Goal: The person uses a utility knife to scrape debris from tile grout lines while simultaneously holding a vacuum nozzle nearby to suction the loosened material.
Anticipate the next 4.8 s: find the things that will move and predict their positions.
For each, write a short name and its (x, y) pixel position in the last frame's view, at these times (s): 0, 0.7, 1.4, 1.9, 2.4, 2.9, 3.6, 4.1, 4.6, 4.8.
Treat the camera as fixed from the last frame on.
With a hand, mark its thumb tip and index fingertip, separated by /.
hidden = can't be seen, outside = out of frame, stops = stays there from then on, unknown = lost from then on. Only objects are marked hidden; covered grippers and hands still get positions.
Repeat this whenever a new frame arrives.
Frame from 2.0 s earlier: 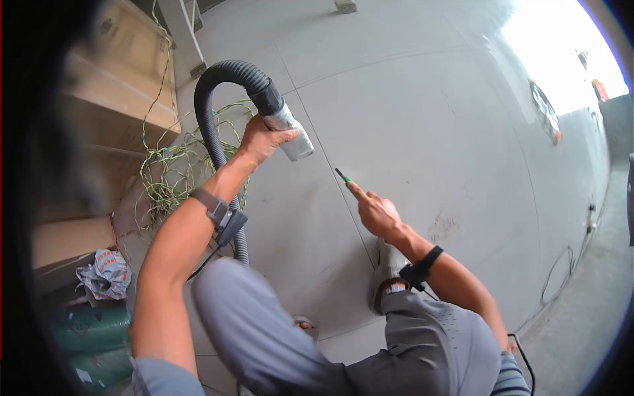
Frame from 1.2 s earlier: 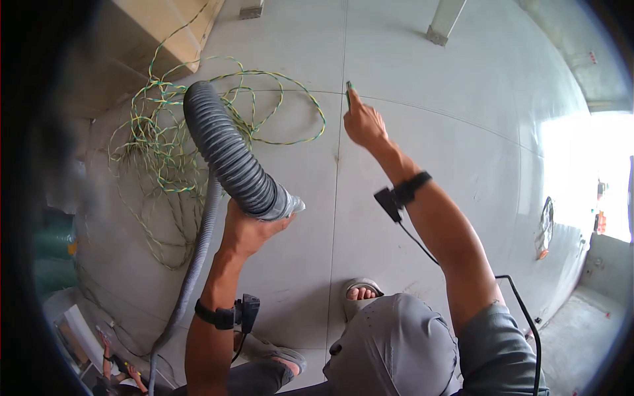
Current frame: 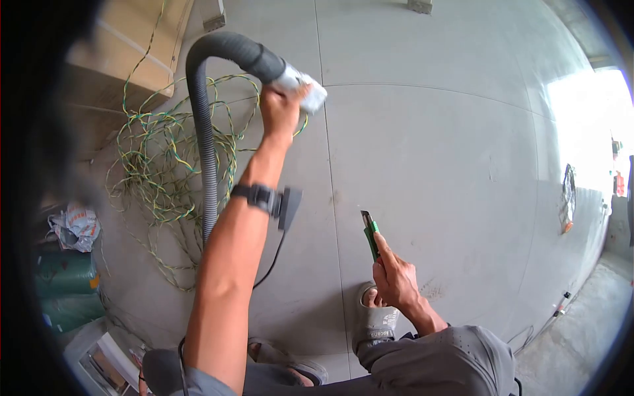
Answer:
gray ribbed vacuum hose with taped nozzle: (267, 65) (276, 70) (265, 149) (281, 171) (254, 252) (216, 257) (222, 247) (226, 243) stops
green utility knife: (371, 236) (378, 237) (382, 239) (391, 221) (367, 178) (333, 124) (327, 157) (340, 159) (338, 187) (338, 168)
left hand: (311, 85)/(300, 79) (320, 88)/(309, 80) (311, 162)/(303, 153) (315, 182)/(308, 164) (299, 256)/(285, 236) (264, 248)/(239, 230) (262, 241)/(238, 221) (263, 235)/(246, 219) (260, 235)/(241, 218) (266, 234)/(245, 217)
right hand: (380, 266)/(380, 233) (385, 264)/(386, 233) (389, 265)/(389, 233) (396, 245)/(397, 213) (346, 209)/(363, 170) (329, 132)/(325, 110) (320, 157)/(318, 143) (331, 156)/(324, 144) (332, 182)/(322, 172) (332, 163)/(323, 150)

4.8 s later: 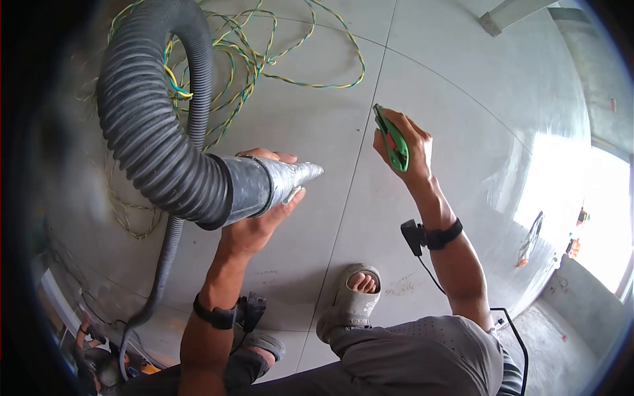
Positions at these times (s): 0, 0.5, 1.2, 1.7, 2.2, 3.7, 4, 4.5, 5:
gray ribbed vacuum hose with taped nozzle: (243, 188) (236, 173) (249, 159) (249, 118) (280, 135) (311, 247) (341, 95) (337, 9) (312, 171)
green utility knife: (391, 139) (354, 239) (340, 275) (347, 221) (327, 280) (402, 305) (407, 296) (423, 312) (412, 354)
left hand: (301, 193)/(283, 163) (298, 186)/(283, 159) (304, 195)/(294, 166) (310, 192)/(296, 143) (321, 199)/(313, 161) (330, 265)/(341, 251) (362, 147)/(369, 112) (371, 59)/(363, 25) (328, 217)/(340, 191)
right hand: (383, 130)/(384, 114) (354, 230)/(352, 215) (335, 273)/(333, 266) (345, 218)/(344, 210) (322, 280)/(325, 270) (390, 301)/(406, 297) (393, 294)/(410, 289) (408, 308)/(427, 303) (403, 348)/(418, 347)

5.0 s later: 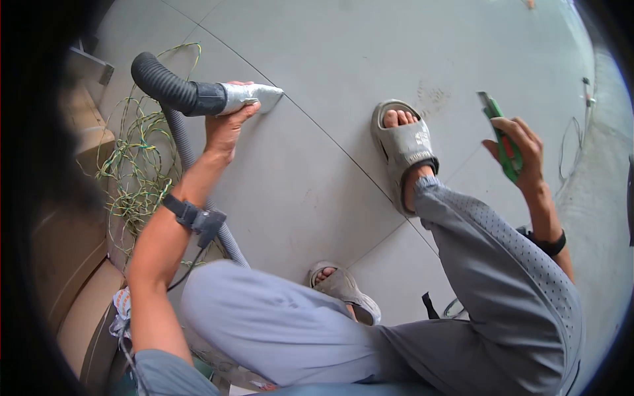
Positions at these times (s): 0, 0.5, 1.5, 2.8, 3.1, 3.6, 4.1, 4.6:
gray ribbed vacuum hose with taped nozzle: (206, 99) (261, 155) (205, 125) (246, 157) (300, 167) (363, 191) (351, 142) (371, 148)
green utility knife: (502, 139) (436, 145) (486, 159) (383, 186) (424, 238) (435, 225) (450, 225) (449, 227)
left hand: (259, 106)/(245, 86) (301, 159)/(286, 137) (279, 137)/(265, 122) (308, 165)/(291, 144) (346, 192)/(336, 171) (377, 222)/(380, 201) (383, 174)/(382, 150) (398, 187)/(395, 168)
right hand: (488, 141)/(496, 122) (417, 156)/(419, 126) (475, 169)/(481, 148) (381, 196)/(373, 182) (423, 244)/(417, 234) (428, 232)/(430, 215) (440, 231)/(449, 215) (438, 232)/(450, 216)

